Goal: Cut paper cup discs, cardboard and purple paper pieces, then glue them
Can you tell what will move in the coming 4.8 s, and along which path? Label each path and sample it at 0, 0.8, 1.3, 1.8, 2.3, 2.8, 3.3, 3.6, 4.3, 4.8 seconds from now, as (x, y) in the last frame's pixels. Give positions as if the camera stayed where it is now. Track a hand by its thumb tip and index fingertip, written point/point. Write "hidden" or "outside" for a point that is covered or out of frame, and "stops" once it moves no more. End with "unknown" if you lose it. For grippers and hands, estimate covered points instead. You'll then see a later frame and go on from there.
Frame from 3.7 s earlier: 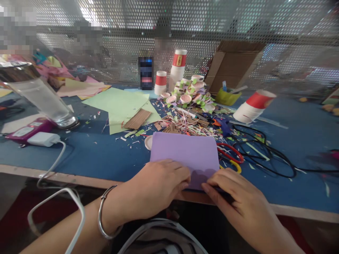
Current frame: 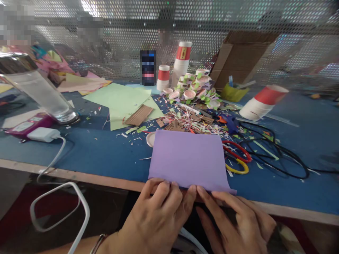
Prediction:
left hand: (182, 215)/(194, 188) (144, 204)/(169, 183) (153, 175)/(154, 184) (153, 172)/(154, 183) (155, 174)/(153, 185) (153, 175)/(151, 183) (159, 186)/(180, 182) (161, 200)/(179, 182) (176, 204)/(196, 184) (133, 204)/(168, 181)
right hand: (203, 207)/(202, 190) (235, 208)/(238, 192) (230, 198)/(229, 189) (226, 195)/(225, 185) (199, 184)/(193, 183) (198, 182)/(194, 183) (201, 192)/(185, 184) (207, 200)/(192, 187) (203, 202)/(196, 187) (208, 199)/(200, 187)

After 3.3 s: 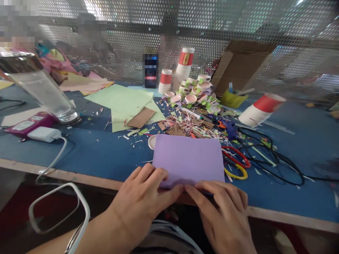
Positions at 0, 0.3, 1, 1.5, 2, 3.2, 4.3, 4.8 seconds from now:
purple paper sheet: (189, 161) (188, 162) (188, 163) (188, 163) (188, 164) (244, 78) (189, 94) (149, 83)
left hand: (161, 190)/(182, 186) (163, 204)/(181, 186) (178, 209)/(198, 189) (135, 207)/(170, 185) (127, 202)/(152, 180) (188, 110)/(196, 107) (172, 101)/(172, 94) (150, 99)/(139, 87)
right hand: (203, 197)/(187, 189) (208, 205)/(194, 191) (204, 206)/(198, 192) (210, 204)/(202, 192) (229, 206)/(222, 196) unknown

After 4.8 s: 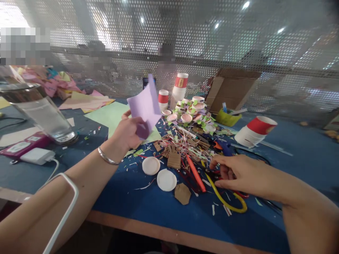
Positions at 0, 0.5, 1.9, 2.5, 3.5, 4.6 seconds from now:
purple paper sheet: (145, 107) (145, 108) (148, 110) (148, 110) (155, 117) (160, 119)
scissors with red and yellow handles: (213, 180) (213, 168) (199, 153) stops
left hand: (145, 122)/(135, 110) (151, 120)/(148, 114) (156, 125)/(148, 116) (156, 124)/(147, 115) (163, 126)/(155, 121) (169, 127)/(158, 121)
right hand: (218, 181)/(215, 174) (219, 174)/(211, 166) (238, 158)/(189, 159) (243, 158)/(189, 158) (243, 159)/(189, 161) (202, 159)/(193, 167)

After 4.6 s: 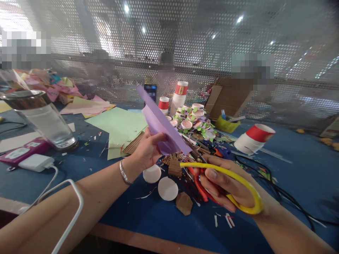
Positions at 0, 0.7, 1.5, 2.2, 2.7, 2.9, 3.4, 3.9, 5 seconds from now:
purple paper sheet: (162, 127) (164, 120) (158, 114) (164, 120) (163, 123) (163, 124) (165, 126) (166, 126) (165, 121)
left hand: (171, 135)/(160, 128) (173, 139)/(157, 125) (162, 133)/(160, 129) (169, 137)/(169, 132) (172, 136)/(171, 134) (173, 137)/(171, 133) (172, 138)/(172, 134) (176, 140)/(174, 135) (173, 137)/(172, 132)
right hand: (204, 169)/(196, 176) (201, 170)/(197, 176) (204, 166)/(197, 172) (213, 163)/(198, 168) (209, 163)/(200, 176) (207, 164)/(199, 178) (205, 170)/(198, 179) (211, 165)/(200, 176) (207, 166)/(202, 179)

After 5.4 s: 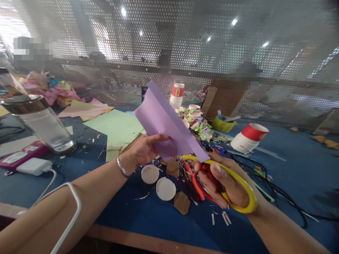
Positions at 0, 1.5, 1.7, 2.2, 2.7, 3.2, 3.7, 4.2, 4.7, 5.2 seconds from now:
purple paper sheet: (165, 124) hidden (167, 152) (167, 154) (166, 143) (164, 122) (147, 117) (149, 118) (154, 123) (155, 124)
scissors with red and yellow handles: (208, 161) (232, 147) (228, 148) (231, 146) (239, 145) (227, 147) (197, 158) (194, 163) (196, 162) (198, 161)
right hand: (209, 163)/(198, 173) (210, 150)/(217, 143) (207, 153)/(215, 145) (208, 153)/(215, 143) (217, 144)/(224, 140) (208, 147)/(214, 142) (193, 161)/(190, 166) (189, 170)/(188, 175) (191, 168)/(190, 175) (188, 168)/(197, 179)

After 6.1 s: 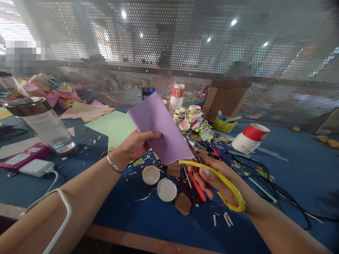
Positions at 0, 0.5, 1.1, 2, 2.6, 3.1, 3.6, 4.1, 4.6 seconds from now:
purple paper sheet: (160, 128) (162, 129) (161, 129) (166, 133) (166, 134) (165, 134) (169, 137) stops
left hand: (163, 135)/(160, 122) (164, 135)/(161, 125) (165, 135)/(162, 126) (168, 137)/(164, 131) (168, 138)/(164, 131) (168, 137)/(164, 130) (172, 143)/(170, 134) (173, 144)/(172, 135) (173, 145)/(172, 136)
right hand: (197, 167)/(189, 173) (199, 166)/(195, 177) (194, 166)/(197, 178) (200, 162)/(200, 176) (196, 164)/(198, 179) (196, 163)/(194, 176) (200, 160)/(202, 182) (200, 160)/(205, 182) (198, 162)/(204, 181)

